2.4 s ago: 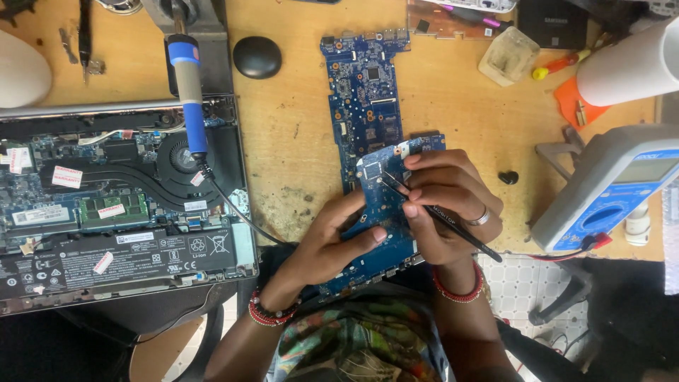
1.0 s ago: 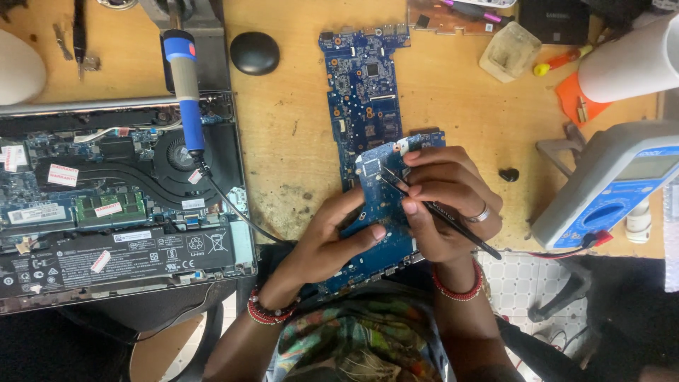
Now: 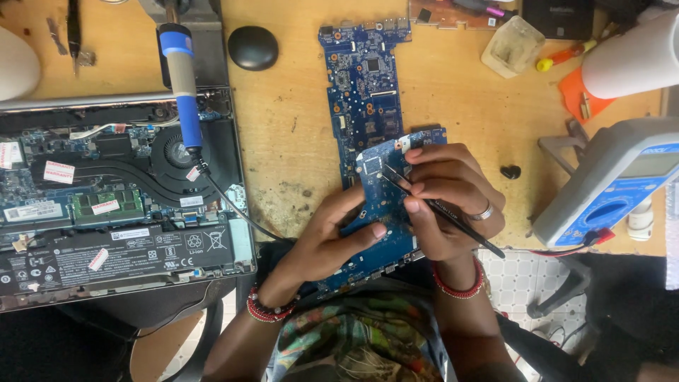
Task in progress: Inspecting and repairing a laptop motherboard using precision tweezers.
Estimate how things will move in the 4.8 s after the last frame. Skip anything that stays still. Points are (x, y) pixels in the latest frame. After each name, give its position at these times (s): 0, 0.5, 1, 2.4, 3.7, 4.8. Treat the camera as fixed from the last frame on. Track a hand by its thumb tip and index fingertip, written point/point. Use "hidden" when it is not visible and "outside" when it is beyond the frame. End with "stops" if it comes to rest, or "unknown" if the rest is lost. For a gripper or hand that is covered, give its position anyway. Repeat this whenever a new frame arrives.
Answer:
left hand: (386, 227)/(402, 199) (378, 228)/(391, 171) (384, 228)/(400, 179) (382, 231)/(398, 188) (388, 229)/(408, 196) (383, 233)/(396, 182)

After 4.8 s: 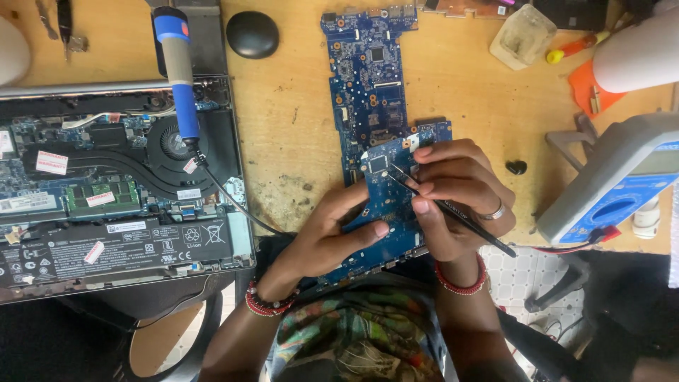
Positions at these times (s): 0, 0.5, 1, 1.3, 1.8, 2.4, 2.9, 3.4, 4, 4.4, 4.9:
left hand: (386, 228)/(400, 176) (385, 228)/(402, 180) (387, 228)/(403, 200) (381, 231)/(402, 187) (385, 229)/(403, 183) (380, 229)/(402, 184) (382, 228)/(402, 180) (382, 230)/(402, 183) (379, 227)/(399, 182) (377, 228)/(398, 182) (384, 225)/(401, 193)

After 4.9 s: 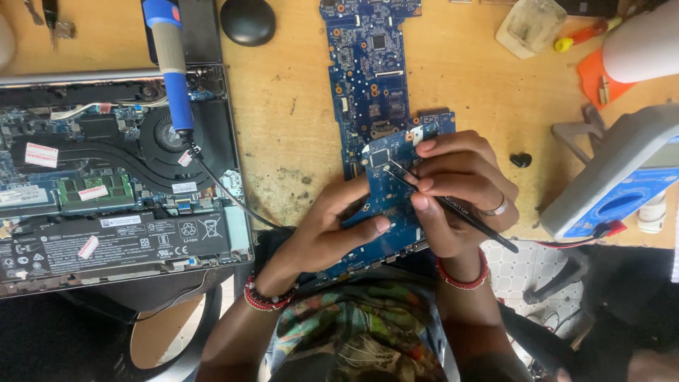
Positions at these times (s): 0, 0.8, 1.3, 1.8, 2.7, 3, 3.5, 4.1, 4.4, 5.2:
black precision tweezers: (453, 207) (452, 205) (451, 206) (449, 206) (455, 211) (476, 205) (492, 196) (481, 192) stops
left hand: (386, 222)/(405, 189) (388, 223)/(407, 183) (392, 223)/(413, 188) (385, 224)/(404, 169) (389, 225)/(404, 203) (388, 229)/(412, 181) (392, 223)/(404, 210) (381, 227)/(405, 200) (388, 225)/(403, 211) (383, 225)/(404, 207)
right hand: (412, 193)/(418, 187) (411, 191)/(418, 186) (408, 197)/(418, 188) (404, 195)/(413, 186) (416, 200)/(423, 191) (447, 191)/(458, 183) (472, 175)/(484, 165) (464, 167)/(485, 162) (459, 167)/(482, 164) (459, 171)/(476, 171)

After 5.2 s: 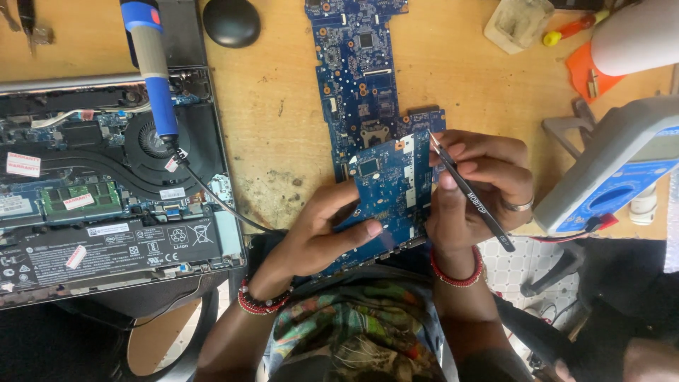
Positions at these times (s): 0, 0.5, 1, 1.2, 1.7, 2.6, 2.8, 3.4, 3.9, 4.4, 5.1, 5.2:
black precision tweezers: (472, 194) (469, 192) (473, 196) (462, 205) (447, 218) (442, 213) (441, 213) stops
left hand: (375, 226)/(397, 207) (378, 228)/(401, 198) (373, 228)/(395, 192) (385, 222)/(397, 211) (371, 225)/(392, 208) (371, 223)/(391, 199) (376, 222)/(395, 207) (376, 219)/(394, 203) (378, 221)/(398, 194) (374, 222)/(397, 196) (374, 224)/(395, 188) (373, 223)/(395, 189)
right hand: (450, 170)/(468, 169) (445, 169)/(464, 167) (449, 170)/(468, 167) (433, 180)/(452, 177) (395, 201)/(413, 202) (390, 200)/(405, 198) (389, 200)/(406, 197) (385, 201)/(403, 199) (389, 198)/(405, 195) stops

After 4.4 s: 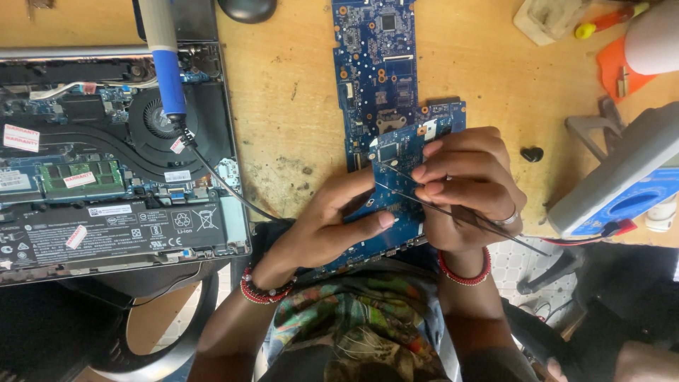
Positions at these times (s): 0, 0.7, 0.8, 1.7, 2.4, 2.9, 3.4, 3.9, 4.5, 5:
blue laptop motherboard with white edge labels: (394, 204) (394, 204) (394, 204) (395, 204) (395, 204) (394, 202) (395, 204) (394, 210) (392, 215) (387, 228)
black precision tweezers: (463, 211) (461, 213) (461, 213) (464, 213) (459, 212) (459, 211) (460, 211) (461, 216) (469, 223) (488, 234)
left hand: (392, 218)/(418, 193) (390, 220)/(416, 184) (390, 220)/(417, 186) (393, 219)/(419, 186) (399, 213)/(418, 197) (395, 217)/(415, 185) (397, 214)/(416, 198) (398, 219)/(421, 200) (396, 222)/(403, 213) (399, 224)/(425, 172)
right hand: (409, 193)/(424, 191) (409, 194)/(423, 194) (411, 193)/(424, 192) (411, 193)/(426, 191) (407, 190)/(422, 193) (404, 187)/(418, 189) (407, 189)/(422, 192) (409, 190)/(423, 193) (420, 193)/(428, 200) (450, 209)/(454, 200)

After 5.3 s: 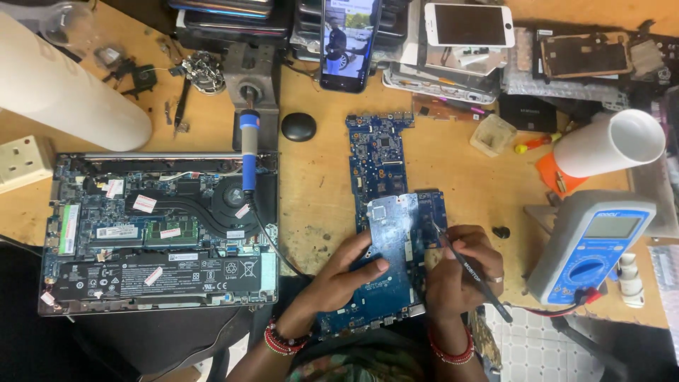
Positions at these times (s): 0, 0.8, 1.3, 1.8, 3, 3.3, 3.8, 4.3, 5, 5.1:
black precision tweezers: (472, 272) (448, 273) (470, 275) (476, 287) (415, 280) (414, 278) stops
left hand: (387, 264)/(401, 223) (388, 265)/(401, 248) (390, 270)/(405, 248) (391, 270)/(401, 258) (381, 277)/(396, 241) stops
right hand: (448, 249)/(459, 248) (425, 249)/(443, 240) (455, 253)/(459, 236) (469, 274)/(456, 252) (399, 274)/(397, 269) (400, 272)/(395, 266) (399, 267)/(394, 261) stops

